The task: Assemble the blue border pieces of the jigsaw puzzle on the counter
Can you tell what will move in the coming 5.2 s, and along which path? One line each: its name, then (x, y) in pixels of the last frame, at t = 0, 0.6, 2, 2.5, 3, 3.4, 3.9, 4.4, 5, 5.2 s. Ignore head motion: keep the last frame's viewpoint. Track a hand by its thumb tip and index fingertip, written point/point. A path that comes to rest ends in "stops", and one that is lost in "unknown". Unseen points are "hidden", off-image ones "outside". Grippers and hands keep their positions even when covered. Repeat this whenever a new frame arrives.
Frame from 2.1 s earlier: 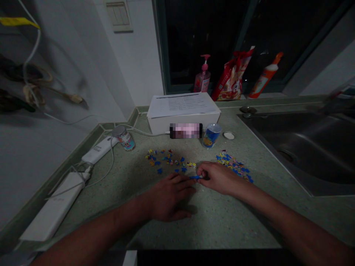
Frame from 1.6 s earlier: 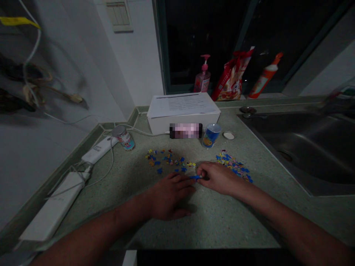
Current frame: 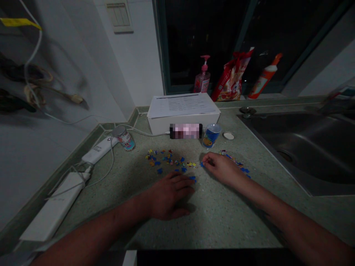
blue puzzle piece: (184, 170) (184, 170) (184, 170) (184, 170) (184, 170) (184, 170) (185, 170) (191, 170) stops
left hand: (191, 216)/(196, 194) (188, 205)/(191, 197) (172, 176)/(177, 169) (178, 182)/(182, 171) (178, 183)/(183, 171) (178, 181)/(184, 175) (180, 186)/(188, 178) (183, 192)/(189, 184) stops
right hand: (205, 163)/(202, 165) (205, 163)/(202, 164) (201, 166)/(196, 168) (194, 172)/(185, 167) (196, 171)/(187, 170) (189, 171)/(183, 169) (188, 172)/(183, 169) (192, 172)/(191, 169) (193, 172)/(192, 170) (195, 174)/(194, 171)

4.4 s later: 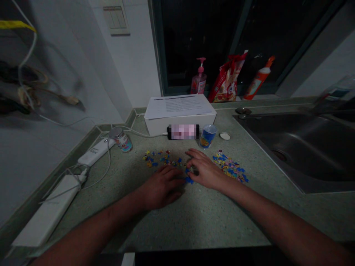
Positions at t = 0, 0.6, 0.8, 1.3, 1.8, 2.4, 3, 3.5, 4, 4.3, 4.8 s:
blue puzzle piece: (188, 171) (188, 171) (189, 172) (195, 178) (195, 179) (194, 179) (194, 179) hidden hidden hidden hidden
left hand: (180, 193)/(186, 185) (179, 193)/(186, 185) (179, 193)/(185, 184) (180, 193)/(186, 183) (182, 196)/(187, 184) (182, 198)/(188, 184) (182, 197)/(188, 184) (180, 192)/(184, 181) (174, 181)/(175, 182) (173, 179)/(176, 178) (169, 176)/(174, 172)
right hand: (190, 173)/(188, 170) (191, 173)/(189, 170) (192, 174)/(191, 171) (198, 181)/(196, 178) (198, 182)/(196, 179) (197, 181)/(196, 180) (196, 181)/(195, 179) (201, 176)/(197, 179) (201, 177)/(199, 181) (200, 177)/(198, 181) (201, 170)/(198, 174)

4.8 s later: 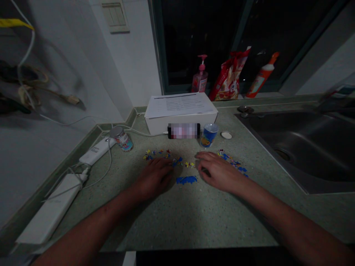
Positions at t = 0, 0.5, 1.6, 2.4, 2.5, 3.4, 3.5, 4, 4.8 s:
left hand: (170, 175)/(175, 171) (180, 189)/(184, 187) (179, 191)/(181, 189) (166, 170)/(171, 166) (168, 171)/(173, 165) stops
right hand: (202, 169)/(199, 173) (201, 175)/(200, 177) (198, 176)/(196, 180) (199, 171)/(196, 175) (199, 170)/(196, 173) stops

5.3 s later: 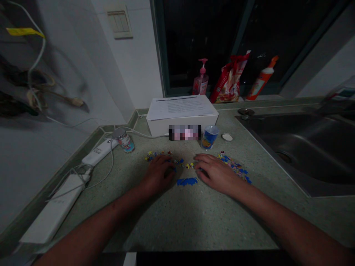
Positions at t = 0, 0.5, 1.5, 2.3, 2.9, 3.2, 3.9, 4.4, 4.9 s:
blue puzzle piece: hidden hidden (183, 182) (199, 176) (198, 177) (198, 177) (198, 178) stops
left hand: (171, 172)/(175, 169) (171, 172)/(173, 168) (179, 180)/(181, 181) (170, 174)/(177, 170) (179, 184)/(183, 184) (182, 191)/(185, 192) stops
right hand: (199, 171)/(196, 172) (199, 170)/(195, 172) (186, 183)/(185, 183) (202, 175)/(202, 178) (201, 178)/(201, 181) (201, 178)/(202, 182) (200, 178)/(202, 180) (201, 182)/(199, 180) (201, 185)/(199, 181)

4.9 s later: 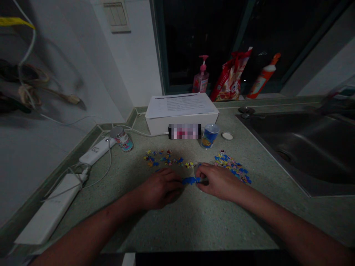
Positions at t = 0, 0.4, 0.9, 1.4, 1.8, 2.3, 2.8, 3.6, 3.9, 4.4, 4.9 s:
left hand: (180, 192)/(184, 191) (180, 191)/(184, 192) (180, 192)/(183, 192) (180, 191)/(184, 192) (181, 192)/(184, 192) (174, 182)/(175, 182) (176, 185)/(178, 185) (170, 176)/(173, 176) (163, 169)/(167, 169) stops
right hand: (201, 184)/(199, 180) (202, 183)/(199, 179) (202, 182)/(198, 179) (203, 180)/(198, 180) (203, 177)/(196, 180) (205, 182)/(201, 179) (204, 181)/(200, 180) (205, 170)/(202, 172) (208, 167)/(205, 169) (206, 168)/(204, 169) (204, 166)/(201, 166)

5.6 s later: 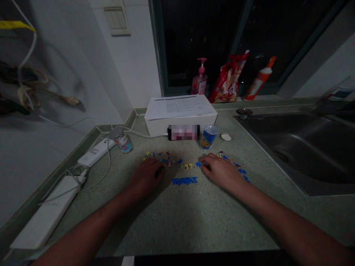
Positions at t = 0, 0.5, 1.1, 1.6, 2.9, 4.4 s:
right hand: (204, 166)/(200, 165) (204, 159)/(201, 157) (207, 142)/(213, 122) (203, 145)/(211, 124) (201, 148)/(207, 133) (203, 149)/(209, 132)

